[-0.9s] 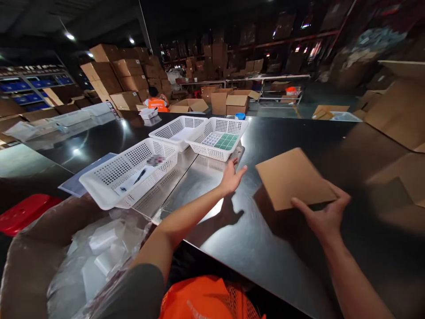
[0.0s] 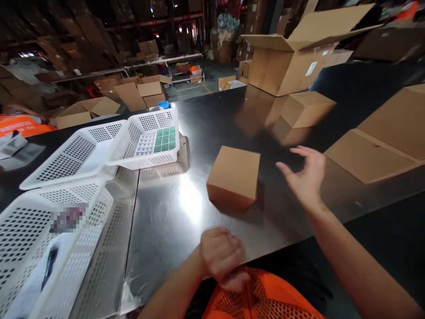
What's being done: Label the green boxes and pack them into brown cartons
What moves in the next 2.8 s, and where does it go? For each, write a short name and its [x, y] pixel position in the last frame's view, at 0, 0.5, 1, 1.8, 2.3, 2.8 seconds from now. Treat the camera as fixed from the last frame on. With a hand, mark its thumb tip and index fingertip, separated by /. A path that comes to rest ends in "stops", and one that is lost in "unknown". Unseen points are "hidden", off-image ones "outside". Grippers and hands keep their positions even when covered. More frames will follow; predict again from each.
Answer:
small brown carton: [234, 177] [239, 166] [209, 195] [267, 187] [269, 191] [271, 192]
right hand: [271, 167]/[286, 154] [228, 167]/[241, 143] [216, 230]/[195, 223] [277, 143]/[286, 120] [262, 193]/[253, 165] [261, 206]/[251, 168]

